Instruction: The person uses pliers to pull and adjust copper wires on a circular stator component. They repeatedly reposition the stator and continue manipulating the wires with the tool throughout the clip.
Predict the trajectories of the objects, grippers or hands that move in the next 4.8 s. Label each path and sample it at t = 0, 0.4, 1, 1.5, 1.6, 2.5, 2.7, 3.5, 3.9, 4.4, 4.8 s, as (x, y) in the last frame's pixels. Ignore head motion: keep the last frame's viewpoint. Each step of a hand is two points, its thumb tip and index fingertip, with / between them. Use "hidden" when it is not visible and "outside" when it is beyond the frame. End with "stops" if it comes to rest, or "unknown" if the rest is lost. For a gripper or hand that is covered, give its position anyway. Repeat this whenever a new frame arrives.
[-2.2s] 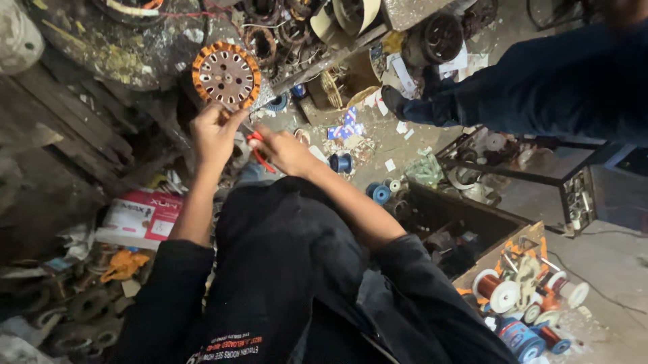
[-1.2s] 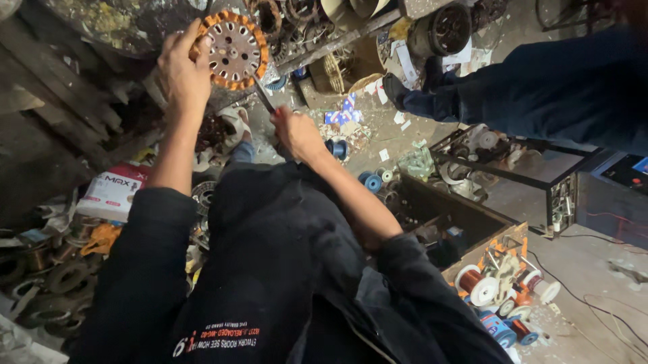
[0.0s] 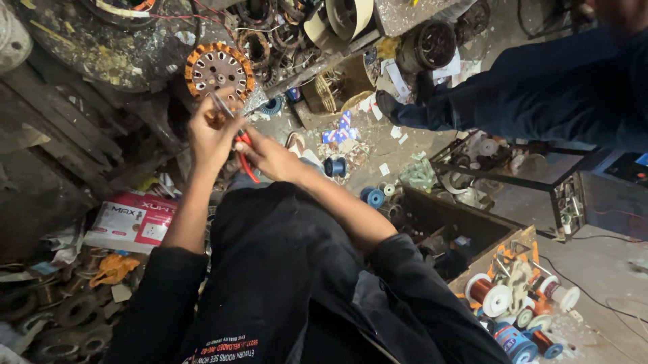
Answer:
red-handled long-nose pliers: (239, 132) (275, 135) (266, 108) (233, 133) (234, 142) (270, 137) (262, 130) (248, 148) (276, 131) (257, 120) (238, 142)
circular stator with copper coils: (219, 74) (219, 74) (220, 77) (219, 77) (219, 77) (220, 77) (221, 77) (221, 77) (221, 77) (220, 77) (221, 90)
bunch of copper wire: (216, 117) (167, 99) (183, 85) (197, 112) (190, 115) (179, 78) (180, 82) (209, 118) (169, 97) (184, 87) (181, 119)
left hand: (236, 114)/(225, 102) (163, 79)/(170, 87) (198, 77)/(184, 65) (212, 103)/(205, 95) (213, 101)/(209, 103) (196, 72)/(184, 58) (196, 72)/(184, 55) (224, 122)/(220, 111) (190, 82)/(179, 81) (203, 82)/(187, 68) (165, 99)/(172, 98)
right hand: (243, 147)/(244, 142) (274, 141)/(277, 138) (263, 116)/(271, 116) (238, 138)/(240, 132) (238, 147)/(239, 146) (269, 143)/(276, 140) (259, 139)/(265, 140) (253, 154)/(258, 151) (275, 141)/(280, 138) (248, 114)/(245, 122) (236, 151)/(240, 141)

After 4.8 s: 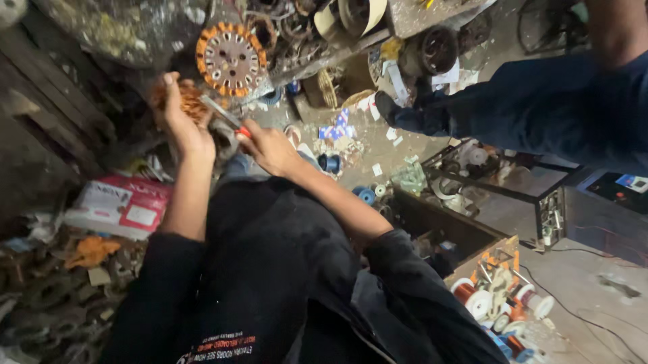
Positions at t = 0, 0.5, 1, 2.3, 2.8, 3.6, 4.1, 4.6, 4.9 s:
red-handled long-nose pliers: (239, 128) (300, 148) (319, 145) (279, 131) (275, 132) (266, 104) (294, 125) (249, 123) (281, 135)
bunch of copper wire: (182, 99) (194, 178) hidden hidden hidden hidden hidden hidden hidden
left hand: (167, 77)/(174, 77) (165, 156)/(181, 165) (178, 161)/(181, 161) unknown
right hand: (236, 138)/(241, 128) (302, 159)/(302, 143) (320, 151)/(322, 153) (279, 140)/(285, 124) (276, 140)/(282, 122) (261, 104)/(264, 95) (284, 128)/(286, 124) (258, 139)/(255, 133) (279, 147)/(281, 135)

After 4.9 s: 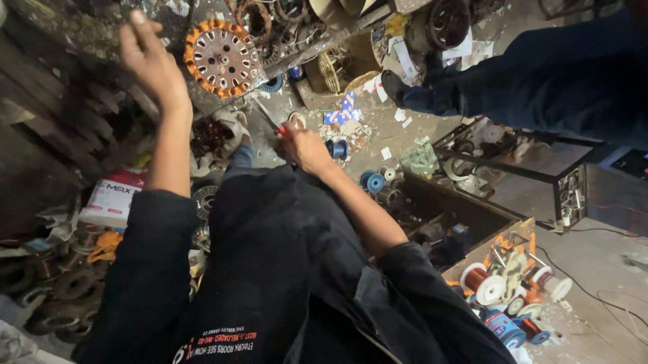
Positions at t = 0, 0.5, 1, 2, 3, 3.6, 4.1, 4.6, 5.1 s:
red-handled long-nose pliers: (279, 127) (278, 121) (264, 106) (284, 107) (276, 124) (276, 125) (267, 115) (261, 101) (246, 126)
bunch of copper wire: hidden hidden hidden hidden (190, 50) (190, 52) (187, 51) (187, 58) (214, 94)
left hand: (134, 15)/(153, 27) (210, 27)/(201, 21) (193, 35)/(191, 31) (177, 47)/(160, 37) (212, 41)/(193, 24) (211, 40)/(194, 25) (203, 35)/(192, 26) (195, 39)/(182, 32) (217, 70)/(221, 64)
right hand: (279, 140)/(280, 127) (277, 127)/(283, 118) (259, 108)/(261, 100) (268, 108)/(271, 108) (275, 131)/(281, 126) (276, 133)/(284, 127) (263, 124)/(266, 122) (252, 107)/(258, 101) (251, 134)/(255, 122)

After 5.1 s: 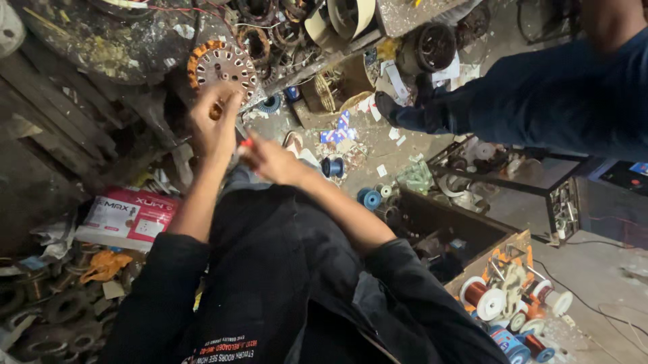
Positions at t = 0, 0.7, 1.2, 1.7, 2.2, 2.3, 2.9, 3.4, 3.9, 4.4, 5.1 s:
red-handled long-nose pliers: (245, 141) (269, 139) (270, 143) (269, 142) (253, 133) (256, 122) (242, 149) (269, 138) (254, 130) (277, 119) (273, 135)
bunch of copper wire: (216, 109) (188, 69) (187, 73) (187, 74) (187, 96) (189, 100) (174, 103) (174, 71) (185, 83) (171, 86) (162, 82)
left hand: (219, 87)/(222, 82) (208, 59)/(191, 44) (206, 59)/(194, 46) (206, 59)/(195, 46) (197, 73)/(186, 64) (193, 75)/(181, 66) (186, 80)/(190, 97) (189, 57)/(175, 48) (196, 71)/(180, 54) (181, 74)/(169, 66) (179, 66)/(168, 65)
right hand: (250, 148)/(254, 137) (269, 146)/(274, 140) (271, 150)/(276, 147) (268, 148)/(274, 149) (249, 125)/(244, 128) (252, 123)/(254, 114) (252, 160)/(248, 144) (268, 144)/(274, 142) (244, 124)/(235, 132) (264, 118)/(267, 116) (271, 141)/(279, 142)

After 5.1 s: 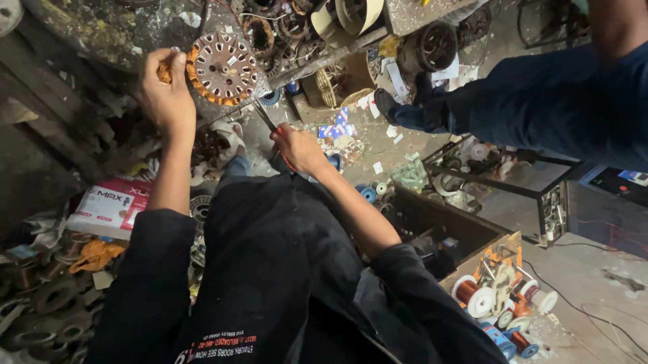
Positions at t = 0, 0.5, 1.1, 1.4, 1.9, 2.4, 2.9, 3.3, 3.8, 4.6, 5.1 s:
red-handled long-nose pliers: (275, 129) (275, 128) (275, 113) (237, 129) (268, 137) (254, 130) (269, 119) (262, 139) (272, 109) (250, 154) (323, 140)
circular stator with copper coils: (222, 69) (222, 69) (222, 68) (222, 68) (222, 69) (223, 68) (223, 65) (224, 67) (224, 67) (235, 85) (235, 85)
bunch of copper wire: (165, 71) (186, 73) (169, 76) (206, 88) (169, 57) (184, 62) (181, 89) (174, 98) (189, 71) (171, 155) (190, 181)
left hand: (183, 55)/(172, 54) (199, 63)/(184, 49) (185, 58)/(176, 52) (233, 77)/(225, 75) (192, 51)/(177, 40) (200, 56)/(188, 41) (187, 70)/(179, 60) (193, 79)/(190, 89) (206, 64)/(188, 52) (123, 135)/(153, 141) (159, 168)/(179, 169)
right hand: (273, 136)/(281, 137) (270, 133)/(278, 134) (259, 113)/(259, 119) (242, 137)/(245, 125) (270, 146)/(271, 140) (252, 135)/(247, 139) (260, 123)/(265, 121) (264, 148)/(265, 148) (270, 116)/(273, 116) (262, 160)/(247, 145) (324, 149)/(324, 141)

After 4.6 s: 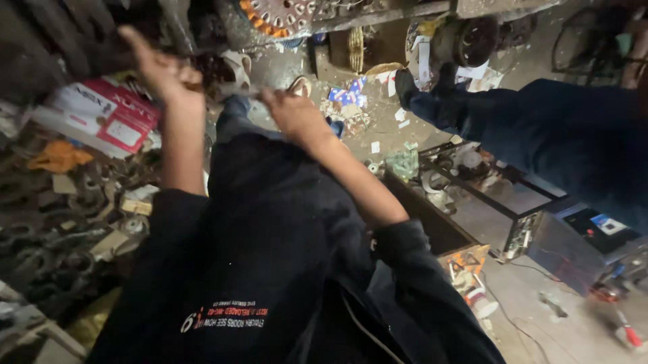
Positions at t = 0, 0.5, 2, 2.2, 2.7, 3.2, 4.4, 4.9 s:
red-handled long-nose pliers: (265, 98) (345, 106) (285, 63) (289, 59) (274, 73) (304, 81) (297, 62) (271, 89)
circular stator with copper coils: (277, 11) (277, 11) outside stops
bunch of copper wire: (177, 73) (188, 107) hidden hidden hidden hidden hidden hidden
left hand: (126, 32)/(159, 50) (157, 82)/(178, 90) outside outside outside outside outside outside
right hand: (276, 109)/(265, 88) (344, 117)/(346, 109) (285, 60)/(274, 68) (283, 62)/(281, 70) (284, 92)/(281, 91) (302, 91)/(307, 91) (286, 64)/(290, 58) (273, 103)/(275, 86)

